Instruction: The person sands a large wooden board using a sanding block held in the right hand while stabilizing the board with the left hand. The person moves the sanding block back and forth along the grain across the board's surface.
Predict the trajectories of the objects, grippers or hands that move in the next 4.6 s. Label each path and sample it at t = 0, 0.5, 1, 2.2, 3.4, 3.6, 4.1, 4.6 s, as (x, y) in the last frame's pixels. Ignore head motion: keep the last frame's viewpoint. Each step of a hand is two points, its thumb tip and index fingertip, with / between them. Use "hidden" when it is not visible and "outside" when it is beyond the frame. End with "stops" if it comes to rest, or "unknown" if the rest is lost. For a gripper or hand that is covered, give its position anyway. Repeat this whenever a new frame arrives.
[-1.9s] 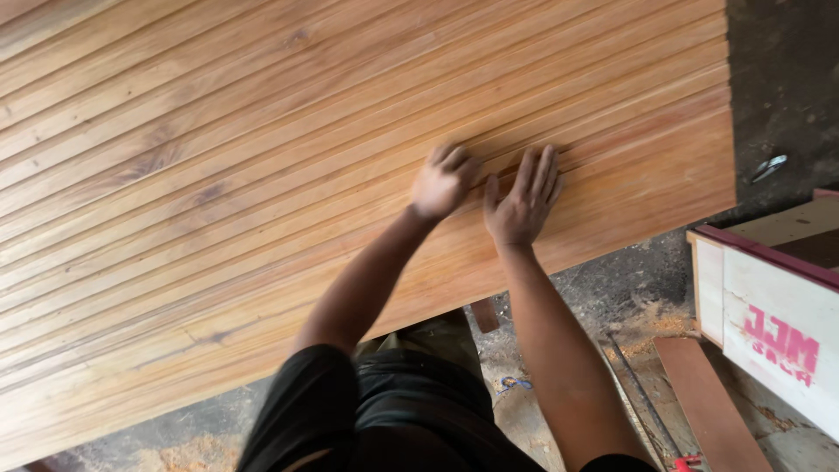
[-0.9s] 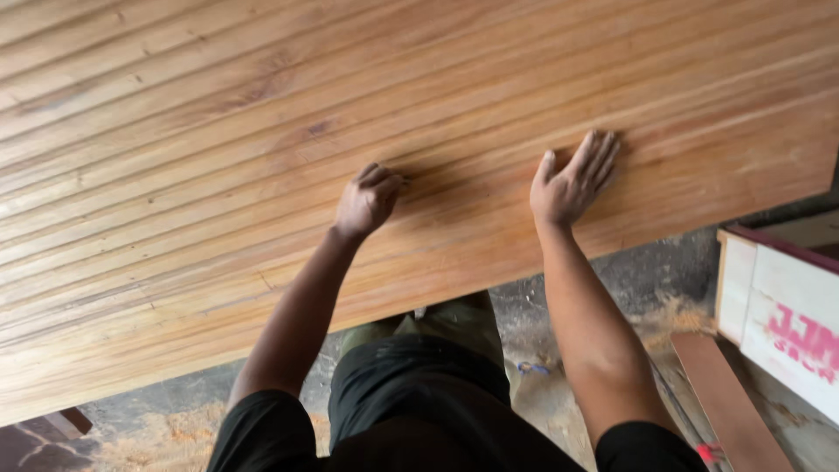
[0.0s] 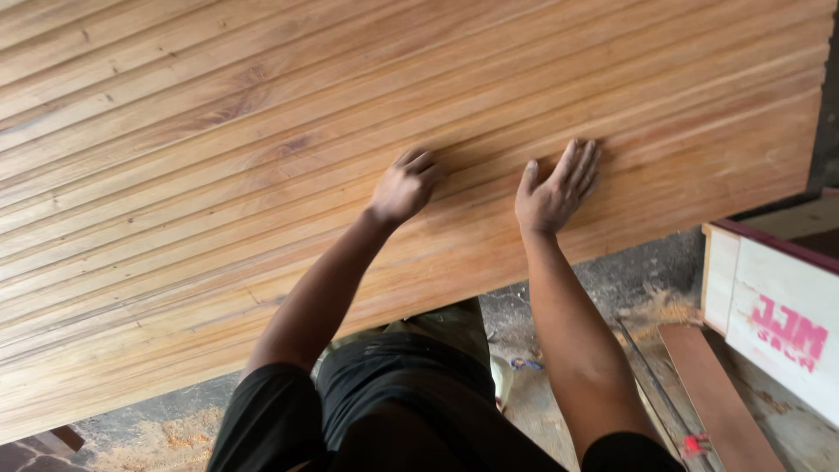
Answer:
small grey-green sanding block: hidden hidden hidden (518, 155) (408, 188) (305, 224) (333, 215) (347, 210)
left hand: (434, 181)/(442, 173) (468, 169)/(479, 160) (463, 181)/(477, 166) (516, 165)/(518, 158) (175, 208)/(122, 207) (179, 210)/(128, 209) stops
right hand: (530, 162)/(578, 140) (531, 163)/(576, 141) (532, 163)/(577, 141) (543, 152)/(589, 132) (414, 184)/(411, 185) (316, 213)/(314, 218) (340, 210)/(337, 216) (356, 202)/(354, 210)

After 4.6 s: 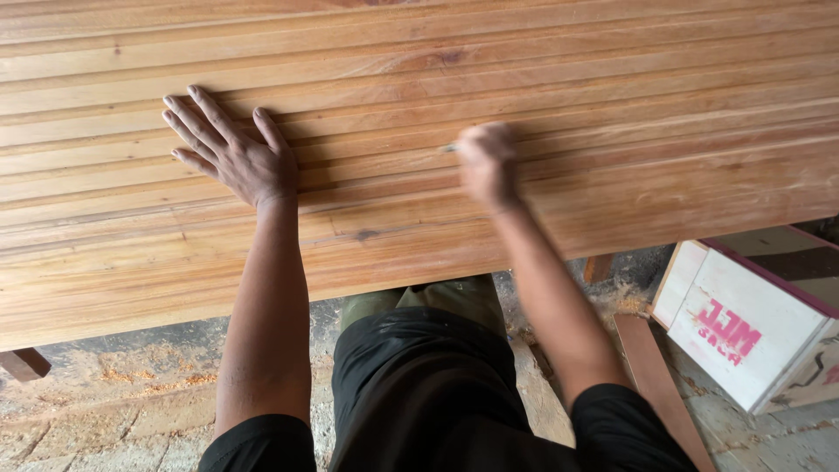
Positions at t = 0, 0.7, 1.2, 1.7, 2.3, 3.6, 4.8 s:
small grey-green sanding block: (451, 148) (438, 153) (446, 154) (514, 144) (526, 140) (395, 158) (244, 174)
left hand: (256, 106)/(188, 88) (250, 104)/(184, 87) (234, 109)/(164, 87) (232, 109)/(162, 87) (235, 106)/(166, 83) (102, 137)/(25, 123) (106, 142)/(29, 127)
right hand: (463, 141)/(459, 150) (449, 153)/(444, 159) (462, 149)/(460, 155) (538, 138)/(534, 145) (542, 137)/(540, 143) (403, 149)/(397, 157) (251, 166)/(250, 174)

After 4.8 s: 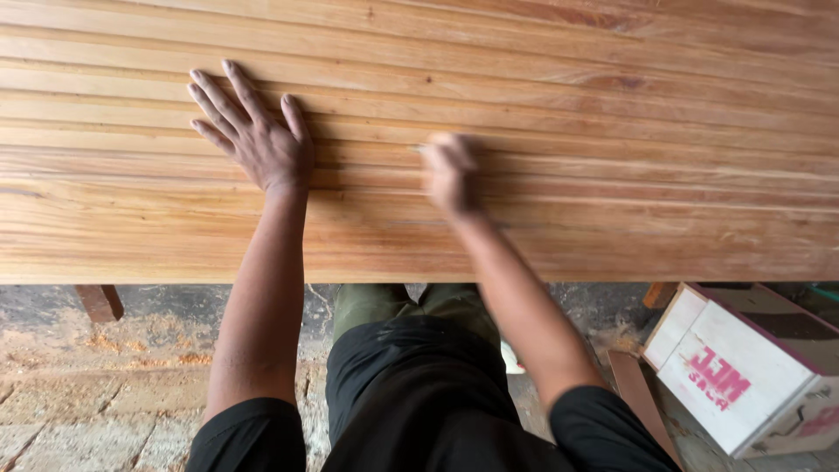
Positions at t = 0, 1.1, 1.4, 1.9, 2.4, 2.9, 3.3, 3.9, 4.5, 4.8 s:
small grey-green sanding block: (418, 148) (423, 151) (490, 157) (503, 156) (486, 157) (450, 153) (509, 154) (417, 146) (357, 143) (315, 143)
left hand: (285, 93)/(220, 63) (284, 92)/(220, 62) (285, 93)/(223, 63) (283, 90)/(221, 61) (271, 85)/(202, 50) (268, 87)/(204, 55) (277, 82)/(209, 56) (113, 124)/(41, 103) (145, 143)/(81, 109) (144, 146)/(80, 111)
right hand: (426, 142)/(424, 149) (428, 149)/(425, 157) (492, 151)/(489, 156) (510, 152)/(504, 156) (488, 153)/(487, 159) (461, 147)/(459, 154) (521, 148)/(516, 153) (430, 142)/(425, 148) (359, 133)/(353, 144) (326, 137)/(319, 147)

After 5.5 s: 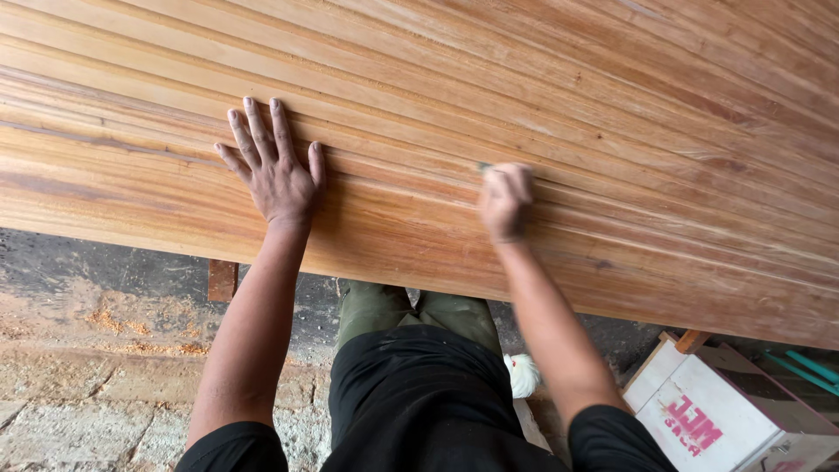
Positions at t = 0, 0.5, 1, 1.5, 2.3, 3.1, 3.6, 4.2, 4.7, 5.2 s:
small grey-green sanding block: (484, 168) (506, 174) (511, 176) (418, 150) (421, 149) (269, 111) (351, 132) (396, 144) (333, 127) (332, 129)
left hand: (316, 143)/(272, 101) (318, 142)/(274, 99) (312, 139)/(267, 97) (313, 140)/(269, 97) (154, 101)/(77, 75) (146, 93)/(63, 66) stops
right hand: (491, 165)/(483, 168) (513, 168)/(507, 173) (514, 169)/(510, 175) (424, 151)/(418, 152) (431, 139)/(427, 141) (284, 102)/(280, 106) (359, 126)/(359, 134) (395, 134)/(395, 142) (337, 122)/(333, 126) (341, 134)/(338, 133)

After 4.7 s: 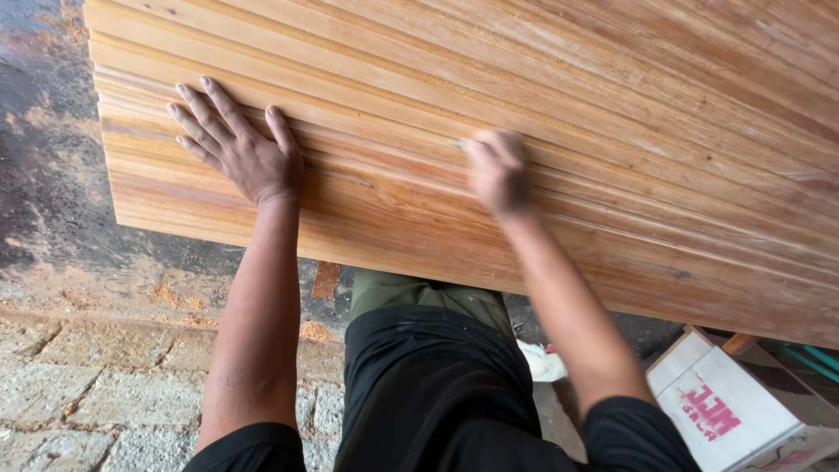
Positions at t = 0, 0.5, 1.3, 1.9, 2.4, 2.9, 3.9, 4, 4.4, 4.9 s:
small grey-green sanding block: (463, 144) (451, 142) (520, 162) (518, 162) (498, 157) (475, 150) (476, 148) (525, 163) (489, 153) (310, 100)
right hand: (467, 139)/(464, 144) (459, 147)/(457, 146) (527, 155)/(524, 160) (518, 159)/(514, 162) (520, 155)/(517, 164) (493, 154)/(493, 160) (490, 151)/(487, 155) (520, 153)/(518, 158) (488, 146)/(484, 150) (312, 93)/(315, 99)

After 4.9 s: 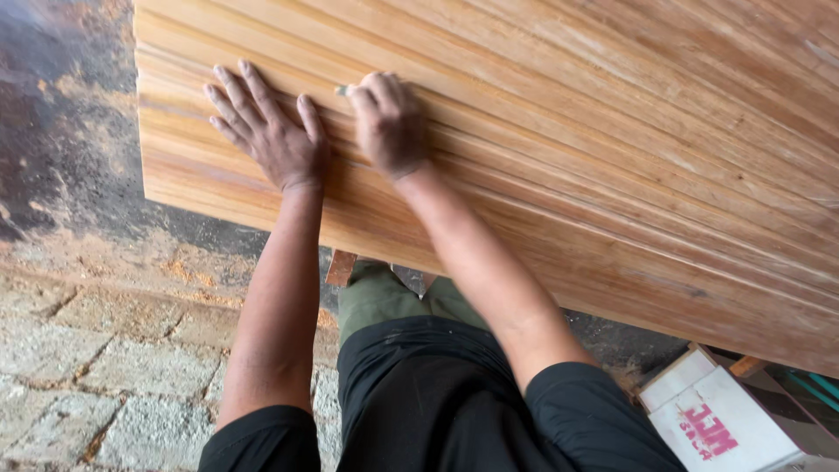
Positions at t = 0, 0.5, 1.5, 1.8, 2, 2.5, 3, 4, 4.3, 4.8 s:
small grey-green sanding block: (343, 90) (351, 91) (287, 78) (141, 18) (209, 45) (377, 107) (367, 103) (215, 42) (192, 33) (207, 34)
left hand: (302, 90)/(237, 59) (315, 90)/(254, 58) (200, 56)/(180, 49) (202, 58)/(180, 51) (198, 56)/(178, 50) (201, 64)/(181, 56) (204, 66)/(186, 66) (213, 66)/(196, 63) stops
right hand: (346, 84)/(349, 90) (360, 86)/(358, 92) (274, 50)/(267, 53) (141, 2)/(129, 0) (203, 25)/(198, 27) (378, 97)/(372, 98) (369, 92)/(365, 93) (193, 27)/(188, 23) (184, 22)/(184, 23) (189, 18)/(183, 18)

